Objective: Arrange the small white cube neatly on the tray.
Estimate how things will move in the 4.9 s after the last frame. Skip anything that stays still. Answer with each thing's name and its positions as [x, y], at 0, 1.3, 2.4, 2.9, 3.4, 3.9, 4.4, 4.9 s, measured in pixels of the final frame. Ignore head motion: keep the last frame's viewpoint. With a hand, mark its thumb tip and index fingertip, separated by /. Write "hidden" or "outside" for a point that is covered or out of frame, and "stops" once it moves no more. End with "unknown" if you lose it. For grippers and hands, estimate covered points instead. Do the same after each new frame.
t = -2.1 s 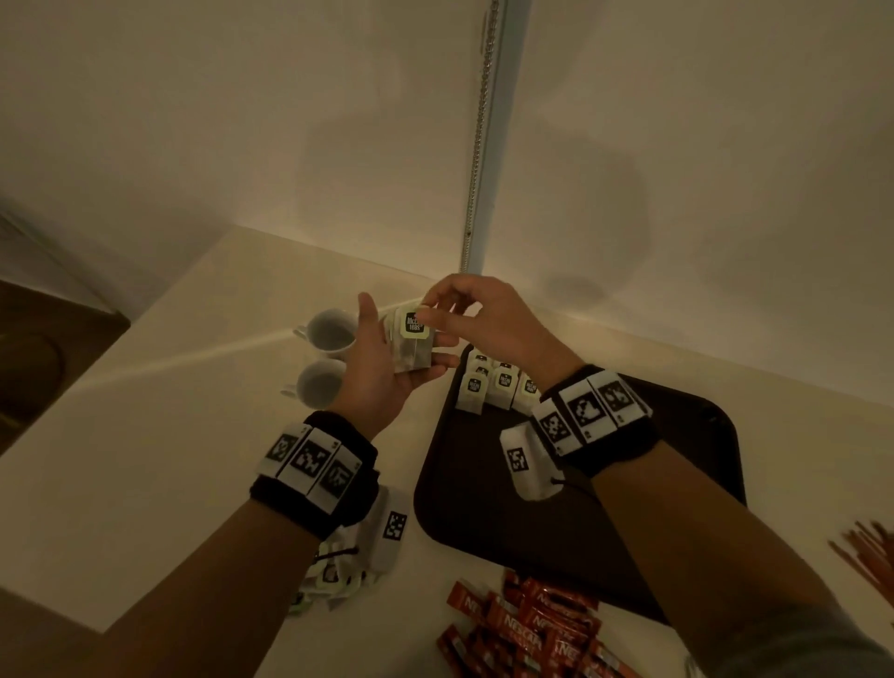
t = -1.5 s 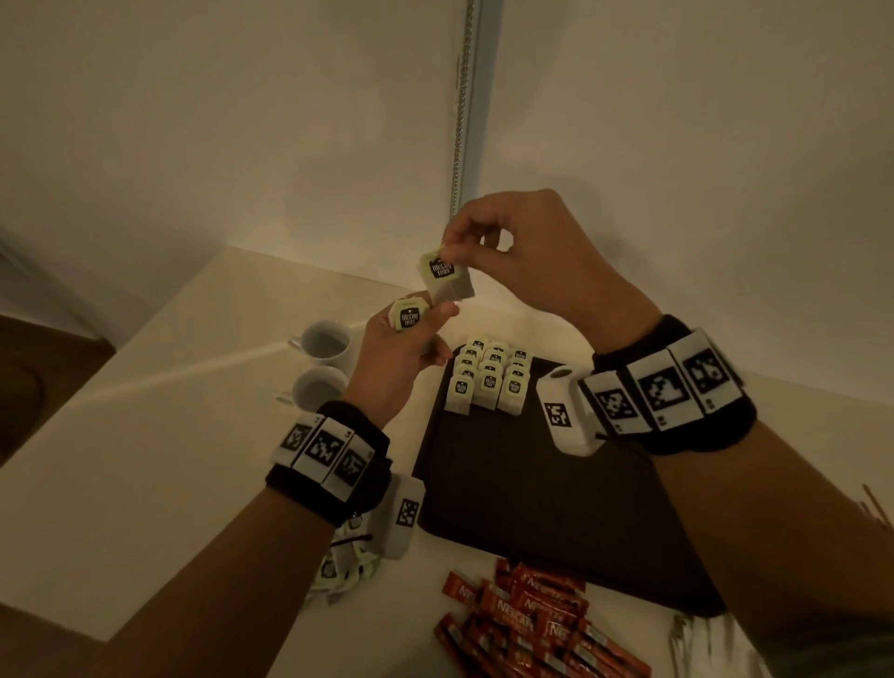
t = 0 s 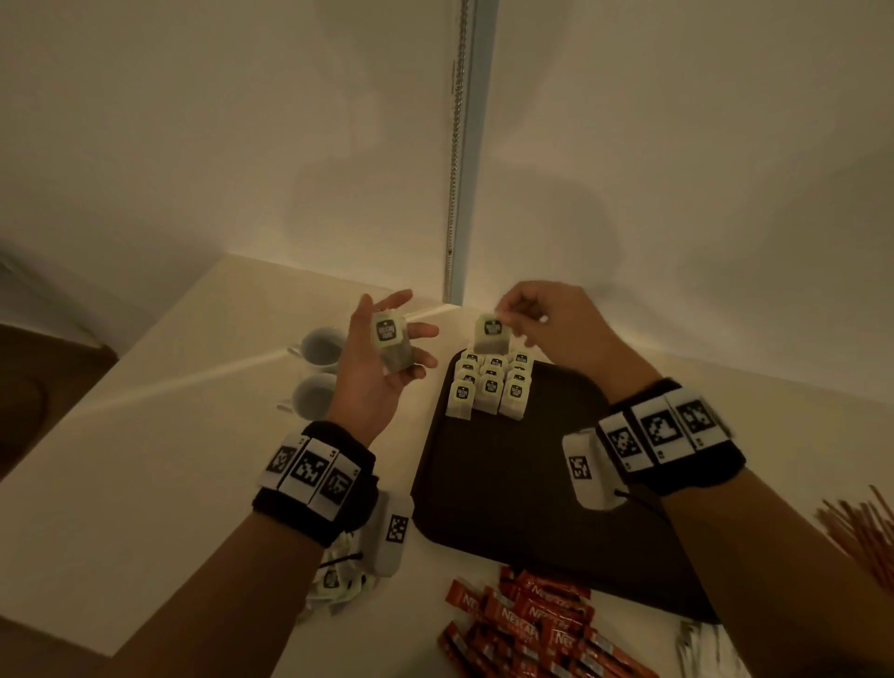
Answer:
white tea bag with green tag: [490, 333] [486, 403] stops
white tea bag with green tag: [391, 340] [411, 348] [454, 305] [467, 303] [493, 304] [515, 417] [511, 406] [508, 411]
left hand: [370, 294]/[417, 294] [371, 300]/[428, 303] [483, 326]/[473, 282] [481, 325]/[485, 302] [478, 344]/[474, 303] [300, 561]/[316, 548] [259, 583]/[277, 571] [259, 617]/[273, 607]
right hand: [500, 314]/[494, 313] [420, 319]/[415, 316] [443, 272]/[438, 273] [463, 267]/[458, 269] [499, 275]/[496, 276] [526, 403]/[523, 402] [520, 395]/[521, 392] [337, 490]/[335, 463]

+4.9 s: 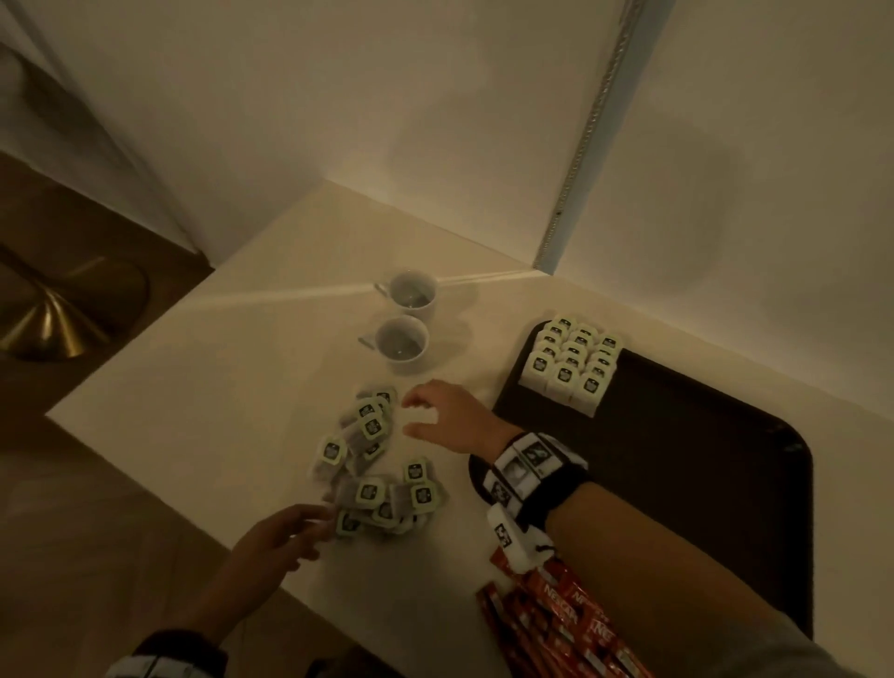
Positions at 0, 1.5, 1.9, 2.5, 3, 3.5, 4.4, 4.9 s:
white tea bag with green tag: hidden [507, 336] [557, 324] [637, 220] [642, 198] [634, 195] [532, 398] [540, 377]
white tea bag with green tag: hidden hidden hidden [542, 241] [545, 238] [539, 237] [494, 285] [495, 292]
left hand: [318, 526]/[332, 521] [503, 280]/[549, 320] [551, 274]/[582, 312] [586, 250]/[578, 236] [597, 241]/[590, 235] [583, 236]/[583, 234] [483, 244]/[516, 275] [470, 251]/[516, 276]
right hand: [405, 430]/[405, 404] [519, 327]/[533, 313] [548, 319]/[558, 296] [599, 176]/[598, 166] [608, 152]/[616, 145] [605, 169]/[612, 165] [544, 387]/[544, 383] [547, 337]/[553, 340]

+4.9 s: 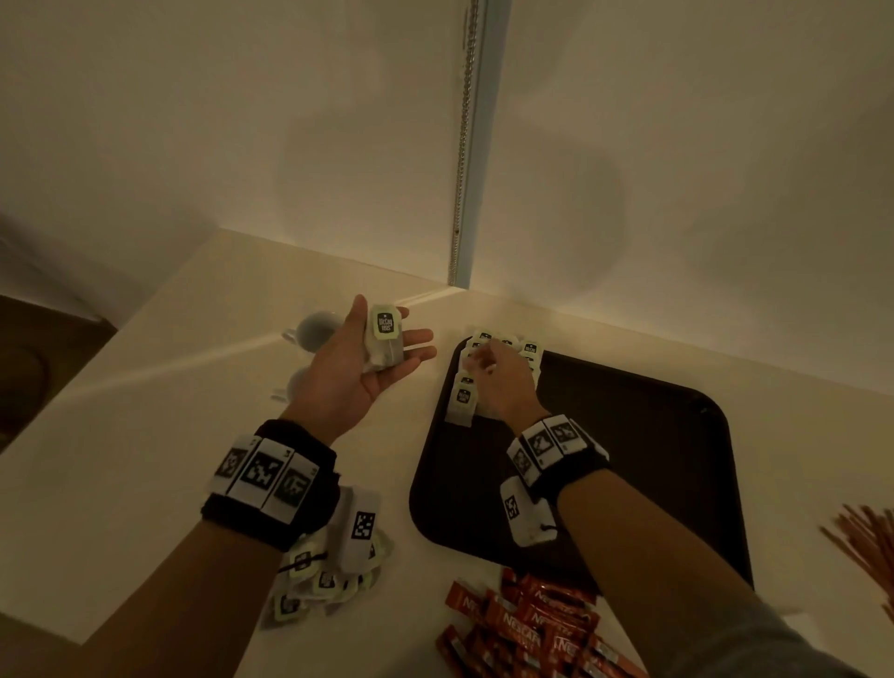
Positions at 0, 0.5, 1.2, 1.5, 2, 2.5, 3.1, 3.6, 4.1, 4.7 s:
white tea bag with green tag: [386, 335] [433, 300] [455, 267] [459, 272] [466, 275] [493, 426] [487, 410] stops
white tea bag with green tag: hidden [389, 324] [405, 310] [411, 318] [422, 317] [381, 344] [378, 343] [422, 308] [461, 265] [463, 283]
left hand: [357, 294]/[410, 311] [412, 289]/[432, 291] [461, 298]/[450, 300] [469, 311]/[460, 301] [477, 307]/[478, 290] [370, 297]/[408, 309] [343, 295]/[403, 309] [405, 257]/[461, 272] [487, 288]/[494, 261] [494, 296]/[501, 276]
right hand: [465, 358]/[472, 359] [434, 274]/[441, 272] [443, 226]/[450, 224] [450, 231]/[456, 229] [463, 235]/[472, 235] [504, 412]/[504, 407] [495, 395]/[501, 391] [417, 281]/[413, 281] [438, 213]/[429, 212] [445, 223]/[439, 227]

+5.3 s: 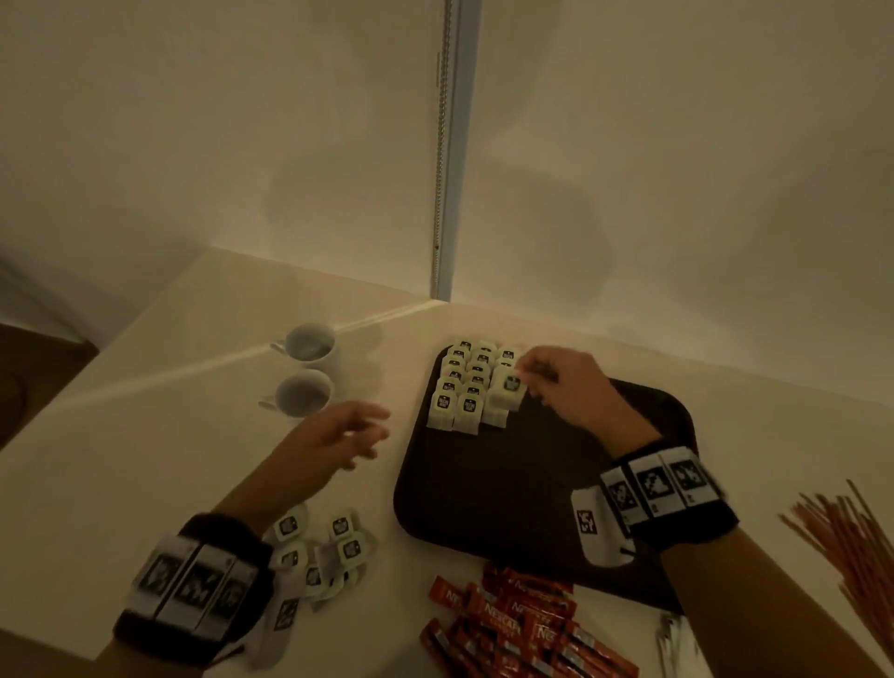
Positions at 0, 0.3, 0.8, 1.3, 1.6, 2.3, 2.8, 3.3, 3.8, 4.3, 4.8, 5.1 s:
white tea bag with green tag: [507, 389] [502, 439] [494, 420] stops
white tea bag with green tag: hidden [288, 461] [288, 461] [288, 461] [288, 461] [288, 461] [288, 461] [288, 461] [341, 477] [402, 333] [465, 290] [462, 282]
white tea bag with green tag: [351, 549] [351, 549] [351, 549] [351, 549] [350, 541] [348, 522] [271, 478] [201, 508] [230, 441] [346, 357] [401, 306] [384, 286]
white tea bag with green tag: hidden hidden hidden hidden hidden hidden [286, 504] [204, 476] hidden hidden hidden hidden
left hand: [386, 429]/[395, 418] [267, 554]/[282, 546] [226, 589]/[244, 584] [228, 613]/[245, 606] [200, 665]/[220, 651] [229, 572]/[245, 563] [260, 425]/[333, 462] [213, 447]/[244, 453] [264, 411]/[262, 408] [395, 357]/[393, 347] [466, 319]/[424, 231] [432, 273]/[437, 262]
right hand: [523, 373]/[515, 371] [513, 424]/[510, 421] [503, 405]/[505, 402] [342, 560]/[330, 502] [346, 590]/[314, 528] [345, 547]/[339, 515] [274, 493]/[264, 451] [301, 497]/[275, 469] [339, 491]/[330, 462] [398, 331]/[405, 321] [444, 265]/[452, 259] [448, 255]/[460, 253]

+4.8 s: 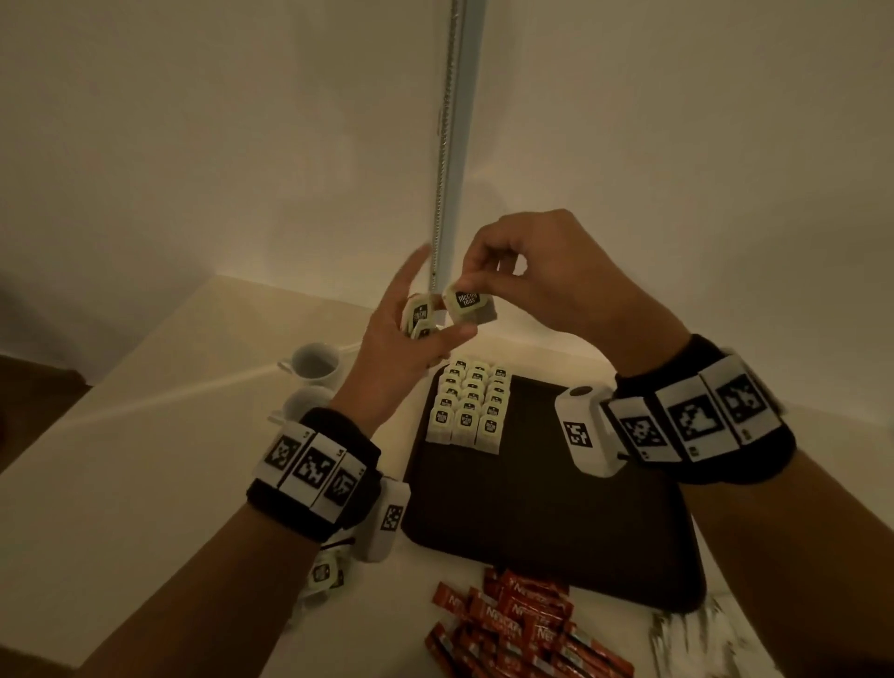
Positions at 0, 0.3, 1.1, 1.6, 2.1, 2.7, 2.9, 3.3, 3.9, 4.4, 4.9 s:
white tea bag with green tag: [471, 303] [468, 297] [469, 302] [468, 310] [466, 291] [467, 286] [466, 285] [465, 399] [440, 438] [440, 431] [440, 431]
white tea bag with green tag: [418, 316] [404, 298] [400, 297] [405, 299] [407, 312] [421, 309] [418, 313] [360, 396] [350, 392] [373, 388] [409, 364]
white tea bag with green tag: hidden hidden hidden hidden hidden hidden hidden hidden [345, 360] [367, 356] [392, 340]
left hand: [473, 327]/[438, 253] [444, 288]/[449, 278] [433, 288]/[440, 258] [453, 299]/[441, 296] [450, 314]/[438, 291] [473, 312]/[469, 300] [466, 313]/[463, 305] [363, 338]/[384, 353] [309, 332]/[380, 351] [331, 326]/[400, 338] [366, 303]/[432, 316]
right hand: [457, 280]/[462, 275] [460, 271]/[470, 270] [464, 270]/[474, 274] [465, 277]/[474, 281] [465, 268]/[474, 274] [466, 253]/[476, 258] [474, 257]/[473, 255] [474, 381]/[464, 377] [448, 421]/[448, 419] [369, 378]/[376, 356] [406, 343]/[414, 334]

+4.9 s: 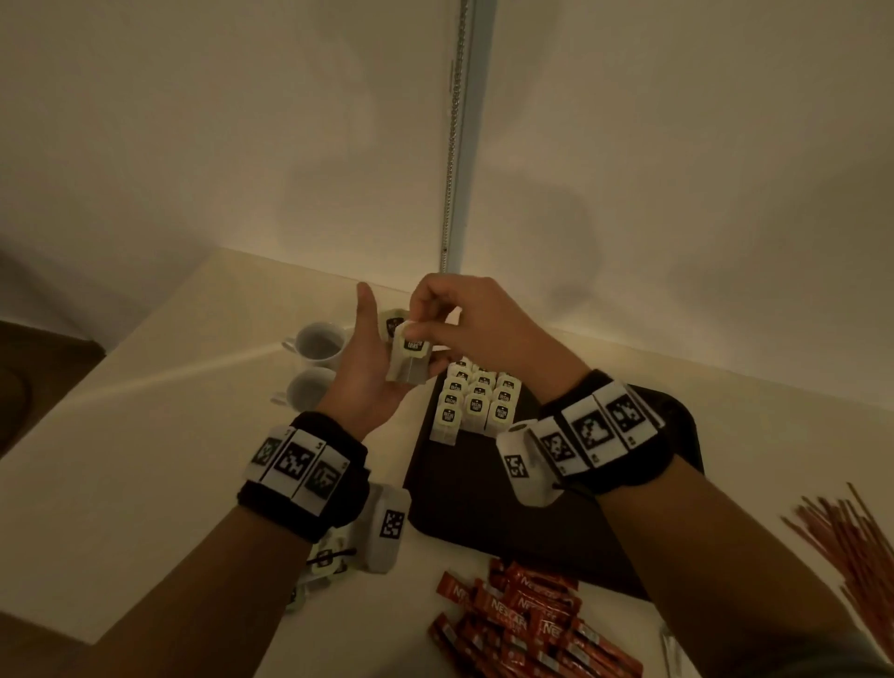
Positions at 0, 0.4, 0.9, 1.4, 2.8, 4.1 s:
white tea bag with green tag: [411, 354] [444, 284] [445, 271] [450, 268] [479, 435] [477, 433]
white tea bag with green tag: [394, 326] [394, 301] [404, 300] [398, 303] [371, 315] [448, 269]
left hand: [365, 286]/[438, 300] [459, 305]/[449, 291] [466, 291]/[461, 297] [468, 297]/[458, 292] [365, 294]/[382, 300] [462, 298]/[466, 277]
right hand: [408, 330]/[416, 321] [413, 257]/[421, 247] [406, 236]/[415, 229] [418, 231]/[428, 224] [486, 419]/[485, 417] [428, 234]/[435, 228]

